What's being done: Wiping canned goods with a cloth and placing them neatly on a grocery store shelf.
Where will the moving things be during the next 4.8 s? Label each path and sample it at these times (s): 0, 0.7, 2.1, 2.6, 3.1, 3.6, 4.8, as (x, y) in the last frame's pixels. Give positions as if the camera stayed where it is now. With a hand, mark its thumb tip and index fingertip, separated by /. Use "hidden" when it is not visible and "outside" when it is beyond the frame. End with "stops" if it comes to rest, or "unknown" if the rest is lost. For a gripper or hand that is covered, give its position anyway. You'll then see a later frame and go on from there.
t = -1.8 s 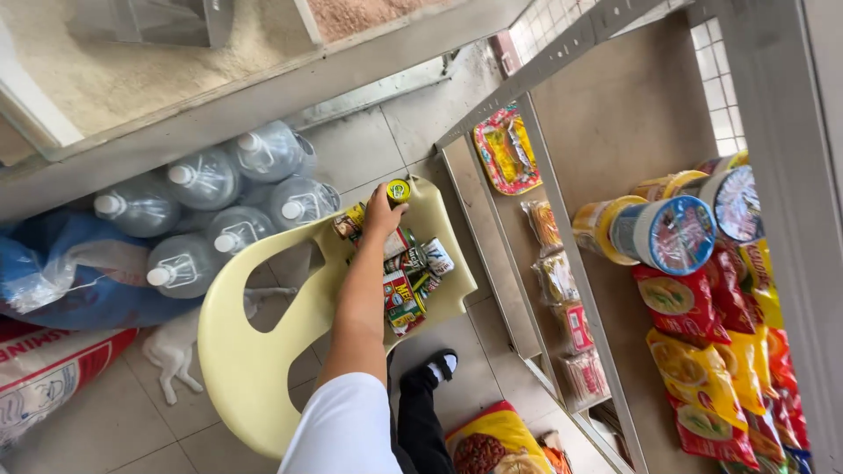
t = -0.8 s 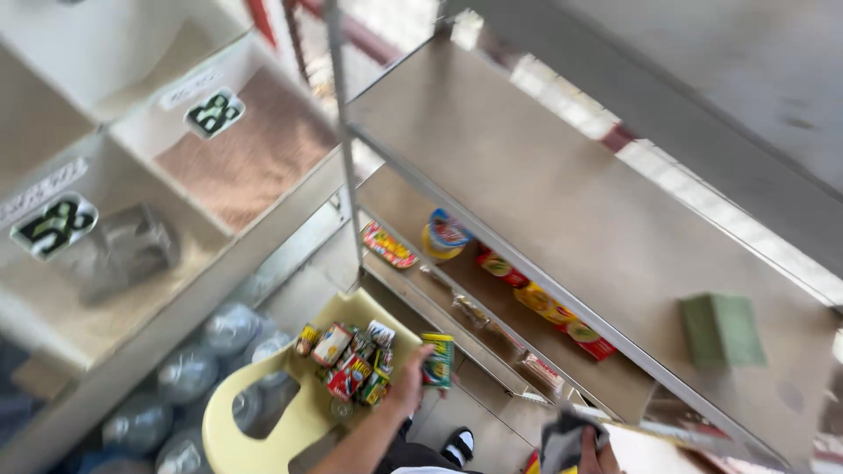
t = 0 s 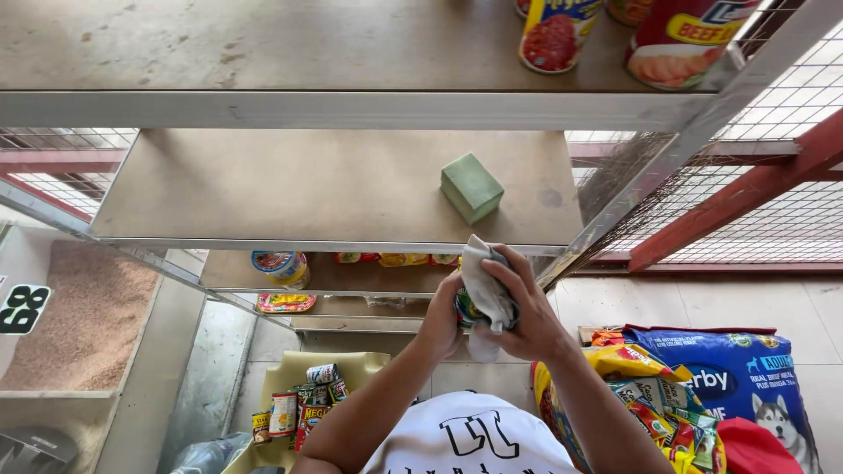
green and yellow sardine can: (472, 303) (469, 292) (457, 286) (464, 291) (462, 291) (452, 296) (457, 286)
grey and white cloth: (489, 290) (484, 275) (466, 269) (487, 271) (513, 264) (475, 281) (468, 276)
left hand: (465, 269)/(480, 271) (464, 263)/(484, 247) (438, 253)/(459, 252) (452, 263)/(471, 247) (456, 269)/(472, 252) (436, 260)/(455, 254) (450, 253)/(464, 252)
right hand: (472, 324)/(480, 260) (454, 308)/(477, 242) (457, 317)/(464, 235) (465, 282)/(477, 237) (507, 255)/(529, 233) (453, 293)/(460, 249) (456, 294)/(472, 237)

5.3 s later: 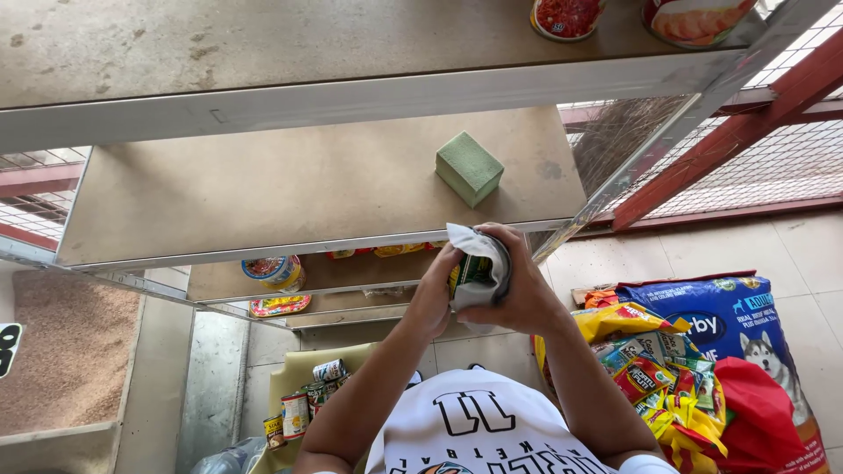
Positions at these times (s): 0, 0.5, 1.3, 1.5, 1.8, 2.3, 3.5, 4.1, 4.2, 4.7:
grey and white cloth: (481, 263) (510, 236) (497, 265) (521, 247) (482, 273) (485, 275) (489, 265) (486, 266) (497, 257) (484, 260)
left hand: (457, 245)/(473, 234) (457, 244)/(476, 250) (458, 248)/(466, 250) (456, 243)/(473, 246) (458, 244)/(464, 242) (468, 248)/(467, 242) (476, 250)/(475, 245) (458, 236)/(472, 242) stops
right hand: (461, 303)/(481, 230) (506, 255)/(516, 217) (475, 277)/(488, 228) (520, 239)/(534, 215) (469, 300)/(486, 230) (461, 314)/(479, 233) (470, 296)/(483, 226) (477, 304)/(485, 220) (481, 269)/(491, 224) (474, 295)/(482, 226)

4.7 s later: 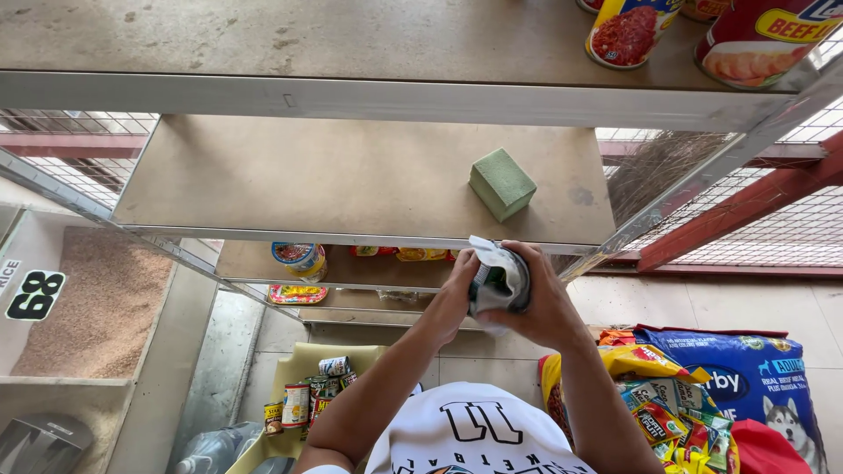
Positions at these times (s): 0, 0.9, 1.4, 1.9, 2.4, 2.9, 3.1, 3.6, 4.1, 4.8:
green and yellow sardine can: (489, 282) (486, 291) (487, 298) (480, 278) (482, 286) (490, 305) (496, 302) (485, 287) (481, 292) (475, 295)
grey and white cloth: (499, 278) (504, 285) (511, 285) (545, 257) (493, 285) (516, 284) (556, 255) (498, 284) (492, 285) (486, 298)
left hand: (475, 251)/(489, 254) (478, 250)/(499, 256) (481, 258)/(499, 264) (468, 251)/(484, 258) (469, 254)/(481, 261) (490, 271)/(494, 266) (498, 284)/(495, 262) (470, 257)/(479, 266) (461, 257)/(494, 263) (466, 260)/(477, 266)
right hand: (485, 310)/(503, 244) (486, 316)/(511, 246) (497, 294)/(519, 253) (547, 272)/(544, 254) (469, 321)/(497, 246) (502, 277)/(517, 250) (566, 247)/(565, 241) (471, 304)/(494, 243) (468, 315)/(493, 247) (475, 331)/(494, 253)

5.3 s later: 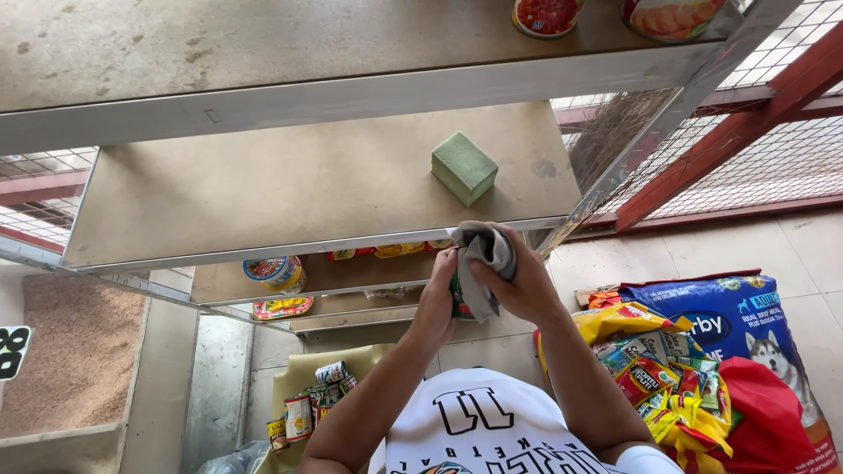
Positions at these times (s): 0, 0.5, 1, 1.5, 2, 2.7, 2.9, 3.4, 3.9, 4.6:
green and yellow sardine can: (464, 286) (465, 280) (460, 281) (455, 272) (462, 268) (471, 274) (463, 273) (460, 278) (461, 279) (469, 290)
grey and white cloth: (482, 263) (516, 228) (469, 273) (466, 269) (506, 233) (487, 262) (477, 269) (523, 242) (475, 272) (479, 272)
left hand: (451, 247)/(462, 250) (444, 249)/(458, 247) (444, 243)/(451, 244) (438, 241)/(455, 234) (441, 239)/(458, 236) (448, 233)/(483, 239) (446, 242)/(475, 245) (437, 241)/(462, 252) (446, 238)/(473, 247) (449, 251)/(479, 253)
right hand: (461, 282)/(470, 227) (507, 220)/(518, 206) (451, 292)/(463, 228) (453, 301)/(462, 228) (513, 222)/(508, 211) (469, 280)/(481, 224) (459, 303)/(474, 232) (525, 233)/(533, 217) (469, 287)/(479, 229) (466, 286)/(480, 234)

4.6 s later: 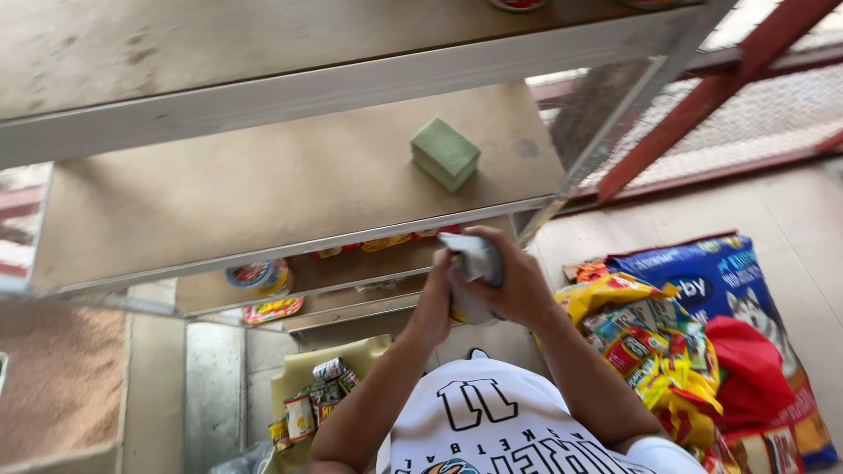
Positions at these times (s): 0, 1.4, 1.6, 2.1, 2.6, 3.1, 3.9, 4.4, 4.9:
green and yellow sardine can: (464, 286) (463, 268) (466, 284) (458, 279) (456, 262) (451, 265) (464, 271) (460, 263) (466, 267)
grey and white cloth: (473, 267) (472, 267) (493, 252) (476, 254) (465, 260) (501, 226) (476, 262) (491, 249) (480, 257)
left hand: (440, 247)/(470, 247) (440, 244)/(449, 245) (443, 247)/(456, 251) (432, 239)/(450, 244) (427, 238)/(451, 238) (411, 235)/(450, 241) (434, 240)/(462, 231) (449, 236)/(453, 230) (460, 239)/(459, 223)
right hand: (460, 282)/(470, 228) (450, 299)/(462, 228) (481, 244)/(486, 224) (458, 267)/(467, 218) (453, 294)/(457, 227) (499, 242)/(502, 213) (464, 291)/(467, 225) (498, 264)/(486, 214) (468, 284)/(470, 218)

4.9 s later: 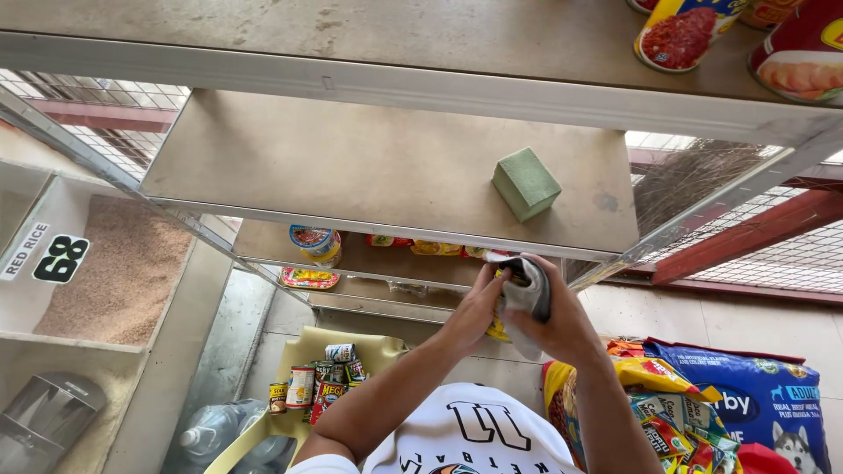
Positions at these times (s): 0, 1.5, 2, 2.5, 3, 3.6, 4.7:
grey and white cloth: (524, 295) (527, 304) (532, 306) (537, 312) (553, 319) (537, 312) (544, 315)
left hand: (510, 272)/(512, 257) (531, 353)/(531, 296) (536, 352)/(528, 300) (534, 337)/(526, 283) stops
right hand: (504, 317)/(527, 256) (529, 335)/(523, 295) (532, 332)/(521, 294) (536, 329)/(525, 300) (548, 311)/(537, 295) (535, 327)/(528, 300) (548, 329)/(536, 302)

